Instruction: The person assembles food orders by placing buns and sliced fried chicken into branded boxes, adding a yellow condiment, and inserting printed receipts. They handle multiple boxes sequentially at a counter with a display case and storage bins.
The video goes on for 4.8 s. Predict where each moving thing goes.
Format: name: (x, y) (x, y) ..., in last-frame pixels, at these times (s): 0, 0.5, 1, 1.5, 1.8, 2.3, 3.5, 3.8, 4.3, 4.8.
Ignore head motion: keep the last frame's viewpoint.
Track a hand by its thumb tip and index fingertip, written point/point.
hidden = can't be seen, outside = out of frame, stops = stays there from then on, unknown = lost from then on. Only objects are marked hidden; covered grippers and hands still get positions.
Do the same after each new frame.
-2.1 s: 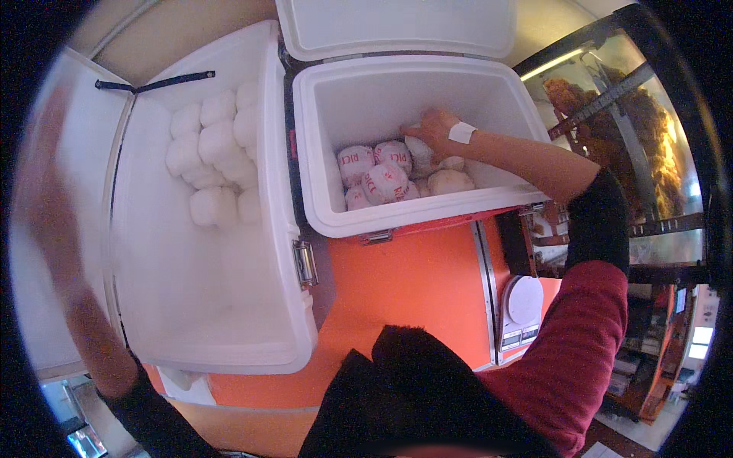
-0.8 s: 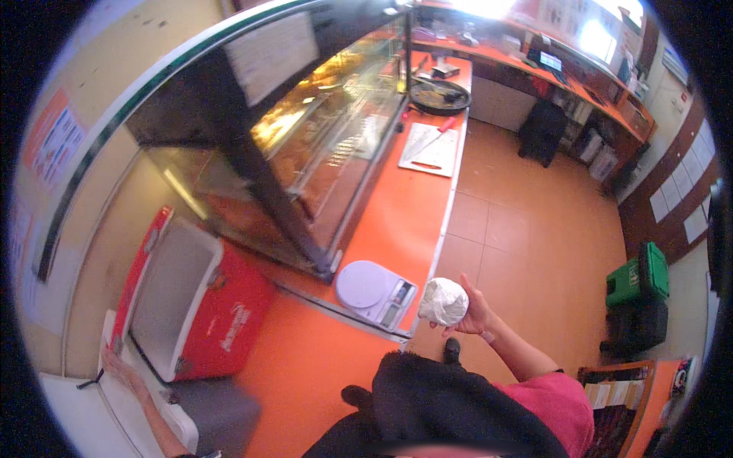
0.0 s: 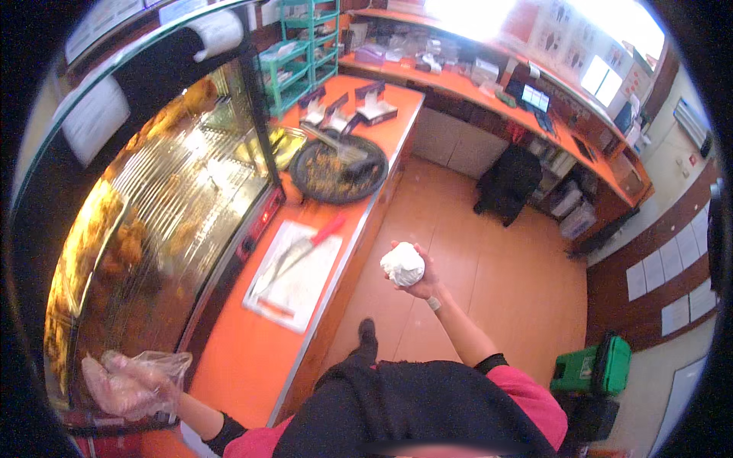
white paper-wrapped rice ball: (402, 264) (399, 115) (362, 116) (335, 97) (341, 88) stops
purple and orange takeout box: (376, 105) (376, 105) (366, 115) (335, 97) (336, 88) stops
green sauce packet: hidden hidden hidden hidden hidden hidden hidden (331, 67) (329, 97) hidden
left hand: (106, 356)/(92, 372) (278, 100)/(258, 91) (339, 63)/(324, 60) (350, 62)/(345, 55) (356, 64)/(350, 58) (360, 65)/(352, 61) (347, 97)/(341, 91) (347, 99)/(340, 90) (348, 104)/(340, 101) (364, 79)/(351, 74)
right hand: (419, 243)/(394, 244) (402, 104)/(393, 110) (360, 121)/(358, 114) (335, 104)/(332, 98) (324, 23)/(324, 23) (314, 11)/(314, 12) (319, 84)/(315, 81) (331, 75)/(328, 73) (328, 100)/(327, 101) (318, 51)/(316, 51)

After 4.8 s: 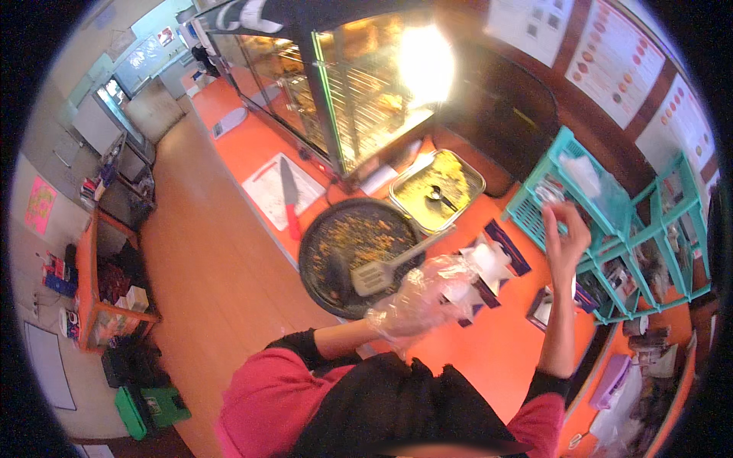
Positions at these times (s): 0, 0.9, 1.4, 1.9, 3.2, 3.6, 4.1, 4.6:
printed paper receipt: hidden (164, 88) (382, 98) (562, 327) (552, 356) stops
left hand: (460, 309)/(466, 275) (203, 252)/(197, 244) (292, 230)/(287, 205) (428, 279)/(425, 244) (373, 283)/(376, 255) (387, 293)/(390, 267) (391, 292)/(391, 269) (377, 280)/(375, 256)
right hand: (544, 212)/(547, 210) (176, 87)/(169, 77) (371, 146)/(403, 37) (548, 349)/(574, 337) (561, 335)/(562, 339) (565, 339)/(559, 344) (559, 341)/(562, 348) (564, 328)/(564, 329)

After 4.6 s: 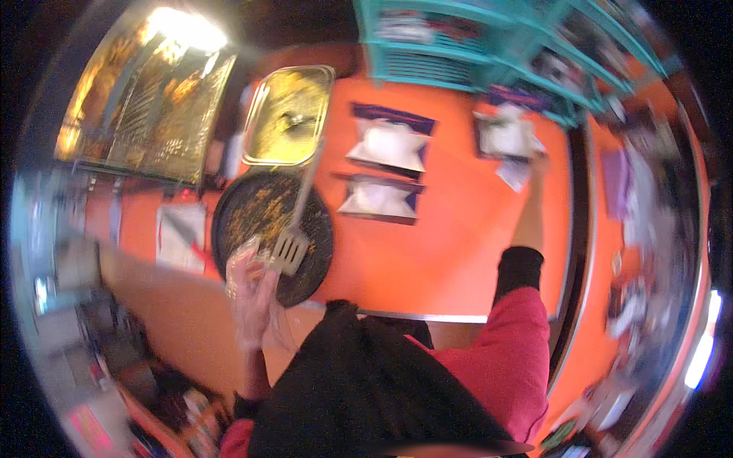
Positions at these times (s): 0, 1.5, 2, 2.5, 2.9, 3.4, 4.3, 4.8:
red-handled knife: (186, 236) (189, 239) (210, 232) (192, 240) (203, 237) (200, 242) (209, 234) (205, 230)
fried chicken fillet: hidden hidden (145, 232) (176, 241) stops
left hand: (272, 271)/(253, 249) (84, 122)/(82, 106) (150, 241)/(150, 222) (162, 223)/(164, 210) (182, 207)/(190, 208) (183, 213)/(187, 216) (200, 206)/(203, 207) (182, 258)/(185, 246)
right hand: (531, 149)/(532, 149) (201, 275)/(202, 263) (216, 255)/(217, 244) (197, 258)/(198, 251) (204, 249)/(204, 242) (200, 254)/(201, 248) (208, 246)/(209, 241) (209, 257)/(215, 256)

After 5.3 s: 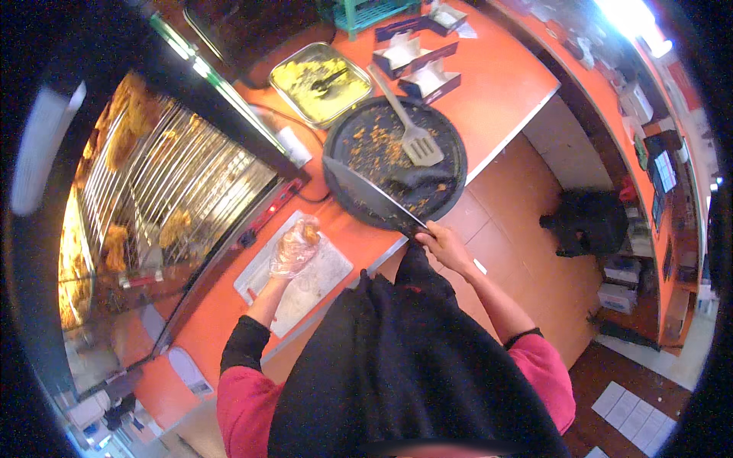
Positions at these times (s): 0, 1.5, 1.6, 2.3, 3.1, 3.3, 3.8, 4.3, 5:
red-handled knife: (380, 203) (470, 127) (465, 124) (361, 223) (310, 259) (316, 262) (316, 276) (315, 256) (321, 281)
fried chicken fillet: (304, 237) (440, 70) stops
fried chicken fillet: hidden hidden hidden (214, 244) (294, 282) stops
left hand: (322, 236)/(317, 225) (229, 179)/(215, 176) (203, 171)/(184, 172) (225, 251)/(197, 238) (272, 245)/(270, 251) (275, 250)/(276, 260) (273, 261)/(274, 269) (275, 238)/(278, 250) (282, 272)/(277, 275)
right hand: (419, 236)/(426, 234) (483, 166)/(479, 166) (477, 167)/(473, 168) (390, 257)/(393, 259) (324, 265)/(327, 257) (332, 265)/(330, 257) (333, 276)/(329, 270) (329, 260)/(330, 255) (328, 282)/(328, 275)

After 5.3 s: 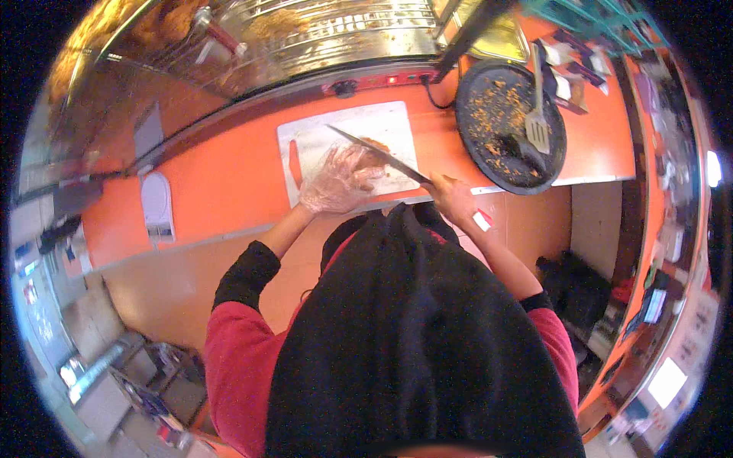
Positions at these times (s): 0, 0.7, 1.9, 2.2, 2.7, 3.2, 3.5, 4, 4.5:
red-handled knife: (387, 158) (574, 171) (545, 127) (377, 150) (383, 150) (401, 154) stops
fried chicken fillet: (370, 157) (528, 57) (565, 54) stops
left hand: (365, 190)/(371, 159) (532, 70)/(528, 54) (544, 67)/(547, 67) (357, 97)/(361, 64) unknown
right hand: (427, 185)/(435, 183) (565, 204)/(560, 209) (566, 166)/(559, 164) (410, 167)/(400, 156) (415, 165)/(415, 153) (477, 186)/(479, 184) (472, 177)/(473, 174) (485, 184)/(487, 180) (478, 121)/(480, 106)

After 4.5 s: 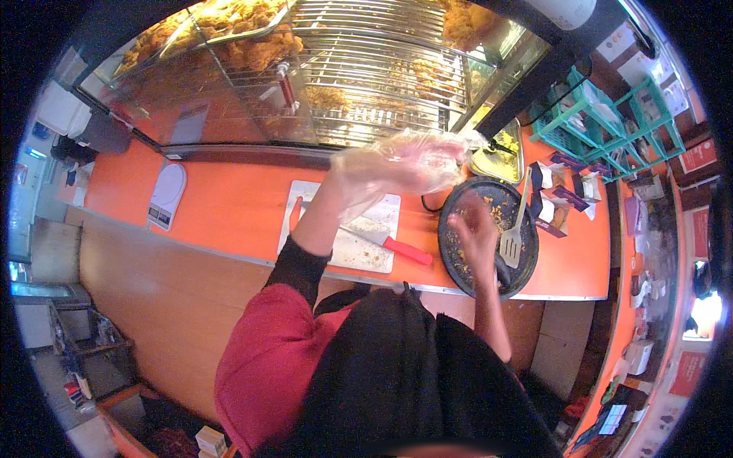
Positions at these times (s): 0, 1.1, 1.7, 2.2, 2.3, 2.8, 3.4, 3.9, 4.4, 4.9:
curled printed paper receipt: (566, 10) (566, 10) (566, 10) (548, 40) (608, 132) (631, 270) (618, 264) (614, 264) (611, 262) (609, 260)
left hand: (429, 181)/(454, 143) (355, 86)/(342, 92) (405, 97)/(394, 79) (636, 142)/(632, 129) (649, 202)/(652, 190) (630, 271)/(638, 261) (617, 276)/(626, 263) stops
right hand: (450, 223)/(456, 212) (476, 195)/(480, 188) (548, 304)/(548, 300) (564, 373)/(562, 372) (571, 371)/(571, 370) (596, 379)/(600, 382) (602, 355)/(599, 362) (603, 355)/(601, 363) (624, 332)/(624, 333) (641, 324)/(642, 323)

